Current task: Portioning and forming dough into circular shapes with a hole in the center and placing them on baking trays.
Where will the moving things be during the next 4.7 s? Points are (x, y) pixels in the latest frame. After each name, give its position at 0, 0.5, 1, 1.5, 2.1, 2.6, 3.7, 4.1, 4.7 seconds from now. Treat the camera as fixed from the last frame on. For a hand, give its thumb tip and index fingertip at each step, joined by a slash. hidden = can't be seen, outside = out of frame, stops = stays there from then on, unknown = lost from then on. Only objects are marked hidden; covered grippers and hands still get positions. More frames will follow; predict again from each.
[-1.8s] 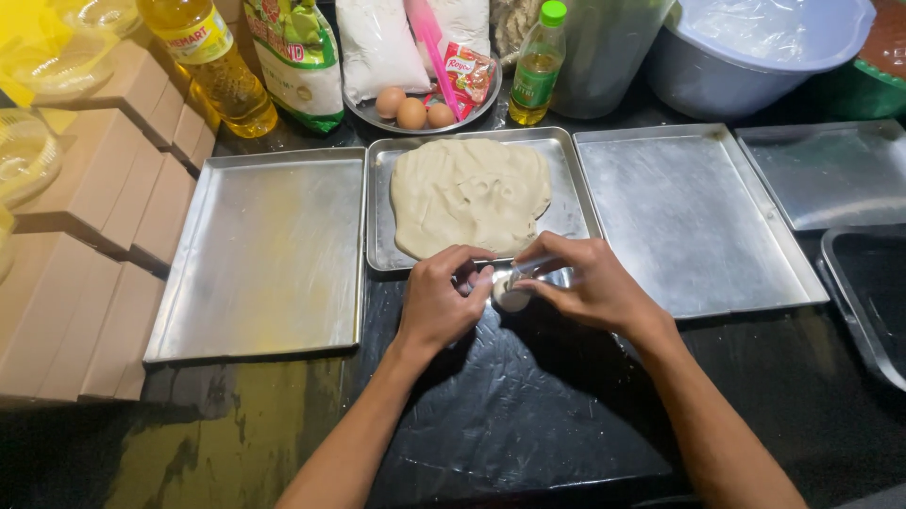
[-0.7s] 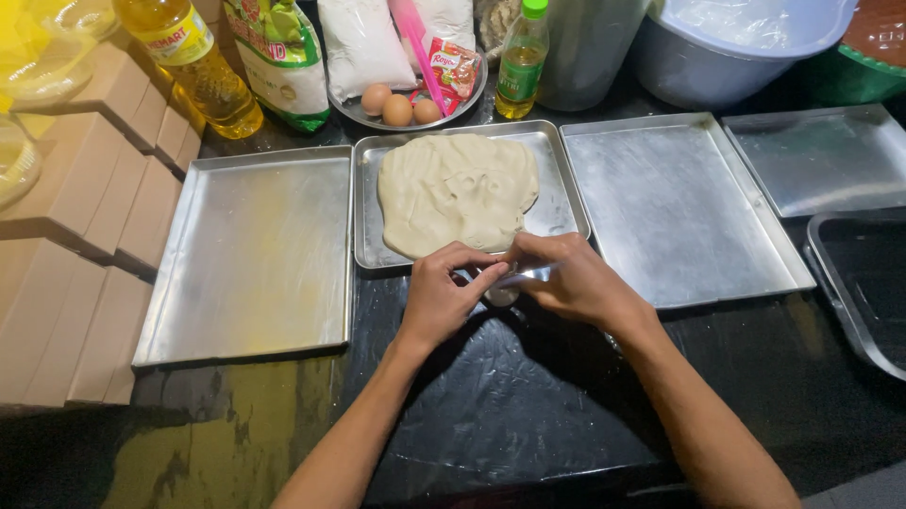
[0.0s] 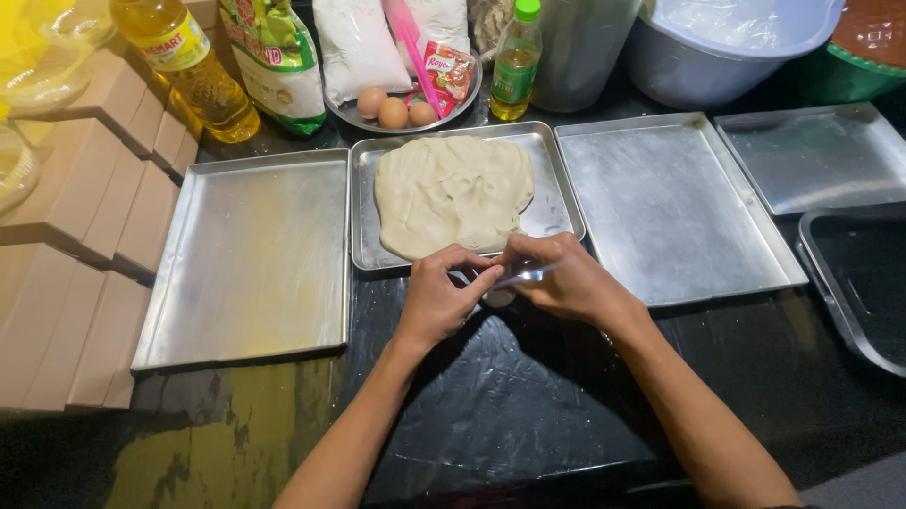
left hand: (498, 271)/(493, 263) (481, 258)/(472, 262) (490, 317)/(477, 272) (499, 317)/(489, 270) stops
right hand: (509, 280)/(510, 267) (503, 285)/(493, 258) (508, 290)/(485, 261) (492, 284)/(505, 268) (508, 287)/(494, 268) (505, 293)/(481, 271) (500, 292)/(492, 271) (493, 298)/(489, 265) (494, 285)/(515, 271)

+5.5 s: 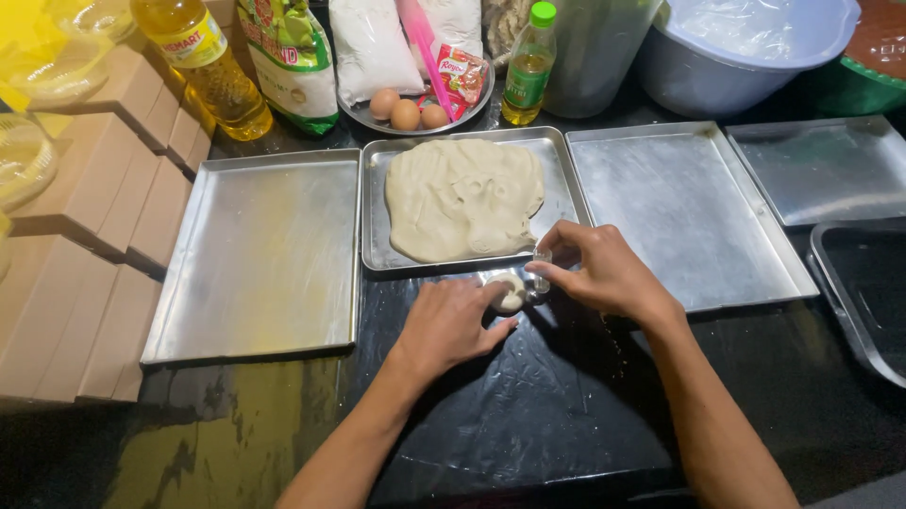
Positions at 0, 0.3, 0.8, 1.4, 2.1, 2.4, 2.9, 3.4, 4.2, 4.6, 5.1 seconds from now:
small dough ring: (507, 293) (507, 294) (508, 294) (507, 292) (509, 294) (508, 294) (502, 291) (500, 290) (485, 274) stops
small metal hole-cutter tube: (539, 274) (541, 284) (541, 285) (546, 289) (553, 295) (552, 297) hidden hidden hidden hidden hidden
left hand: (512, 324)/(502, 293) (510, 321)/(496, 298) (508, 323)/(504, 292) (507, 320)/(501, 293) (509, 321)/(500, 296) (509, 322)/(506, 293) (488, 274)/(487, 267) (485, 266)/(480, 267) (448, 237)/(511, 258) (447, 240)/(503, 253) (452, 241)/(501, 257)
right hand: (532, 271)/(544, 257) (526, 278)/(545, 267) (527, 277)/(544, 269) (530, 281)/(543, 268) (533, 287)/(544, 271) (534, 288)/(543, 270) (507, 306)/(520, 279) (501, 315)/(521, 301) (489, 305)/(491, 280) (482, 308)/(486, 284) (482, 307)/(488, 282)

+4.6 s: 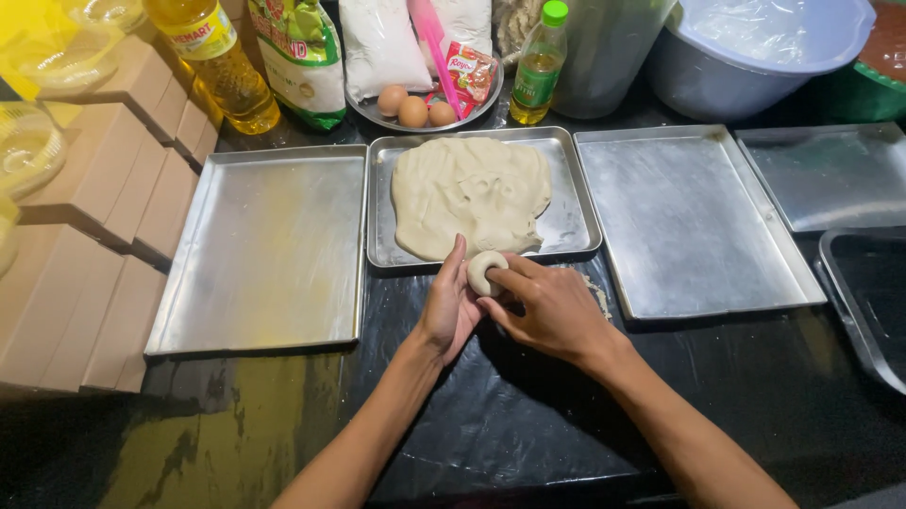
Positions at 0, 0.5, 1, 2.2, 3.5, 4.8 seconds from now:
right hand: (487, 306)/(491, 282) (486, 305)/(493, 280) (483, 311)/(492, 291) (502, 283)/(488, 256) (489, 311)/(483, 246) (486, 312)/(497, 284)

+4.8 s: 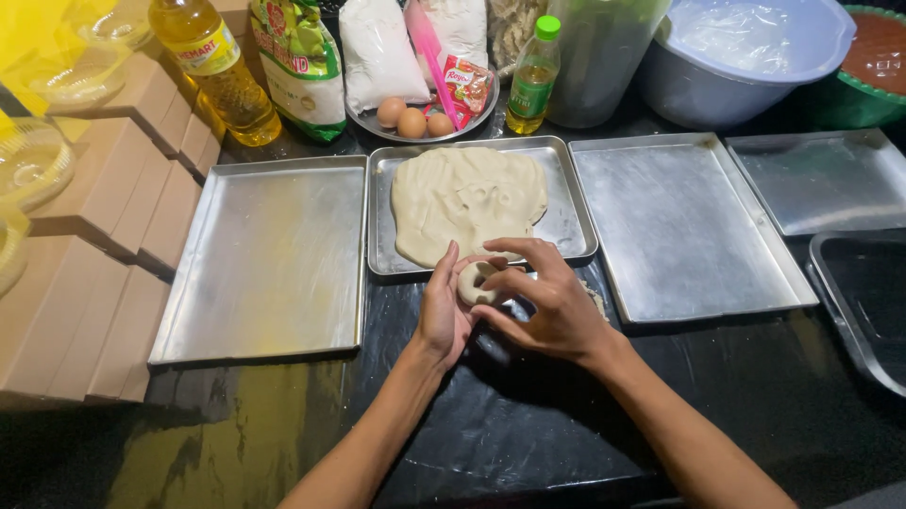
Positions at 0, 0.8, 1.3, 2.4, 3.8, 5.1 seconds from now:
right hand: (483, 315)/(493, 288) (479, 311)/(486, 287) (474, 311)/(484, 286) (484, 312)/(482, 291) (498, 293)/(499, 269) (489, 295)/(468, 267)

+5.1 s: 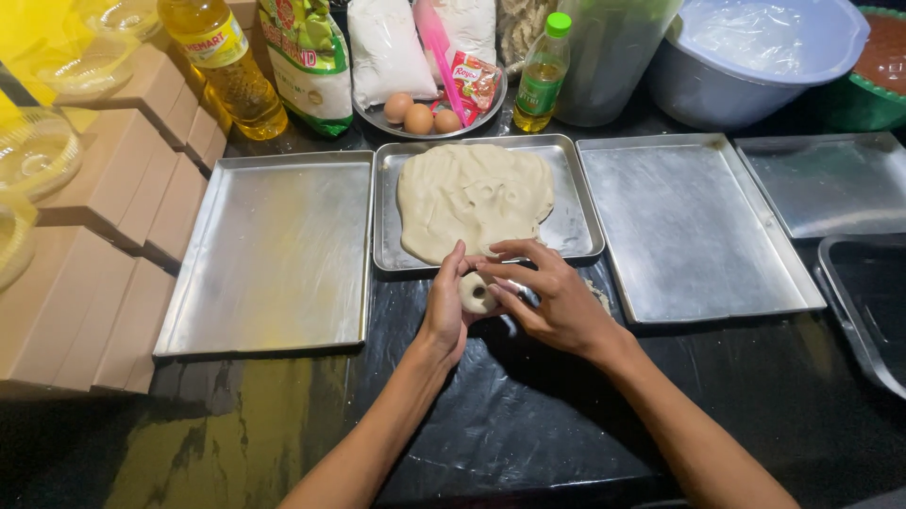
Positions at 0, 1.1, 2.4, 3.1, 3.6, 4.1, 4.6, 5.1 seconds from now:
small dough ring: (478, 293) (481, 283) (492, 290) (491, 291) (490, 301) (487, 301) (481, 289) (542, 190)
left hand: (454, 246)/(491, 263) (441, 242)/(487, 246) (455, 241)/(499, 247) (451, 241)/(497, 245) (452, 242)/(502, 251) (448, 243)/(493, 250) (430, 236)/(486, 243) (427, 206)/(495, 224)
right hand: (495, 293)/(475, 264) (501, 279)/(488, 258) (520, 271)/(497, 240) (522, 276)/(498, 249) (493, 296)/(482, 283) (490, 299)/(483, 276) (481, 298)/(478, 270) (547, 181)/(540, 167)

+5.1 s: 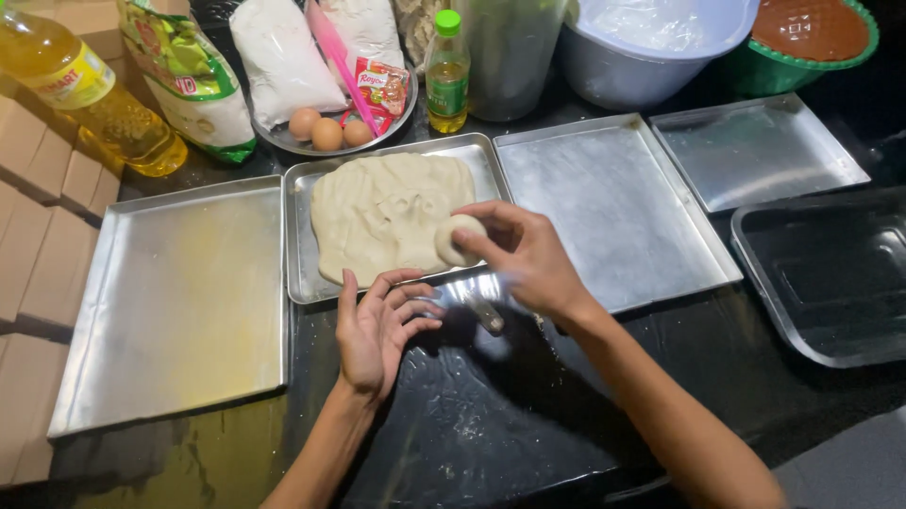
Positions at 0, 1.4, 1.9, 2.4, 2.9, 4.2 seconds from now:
small dough ring: (460, 240) (533, 159) stops
left hand: (343, 270)/(420, 275) (392, 250)/(464, 275) (391, 247)/(460, 273) (391, 248)/(459, 274) (394, 249)/(457, 274) (437, 267)/(441, 266)
right hand: (460, 236)/(454, 219) (537, 135)/(539, 132) (555, 140)/(545, 134) (556, 144)/(549, 142) (560, 145)/(556, 139) (451, 247)/(470, 229)

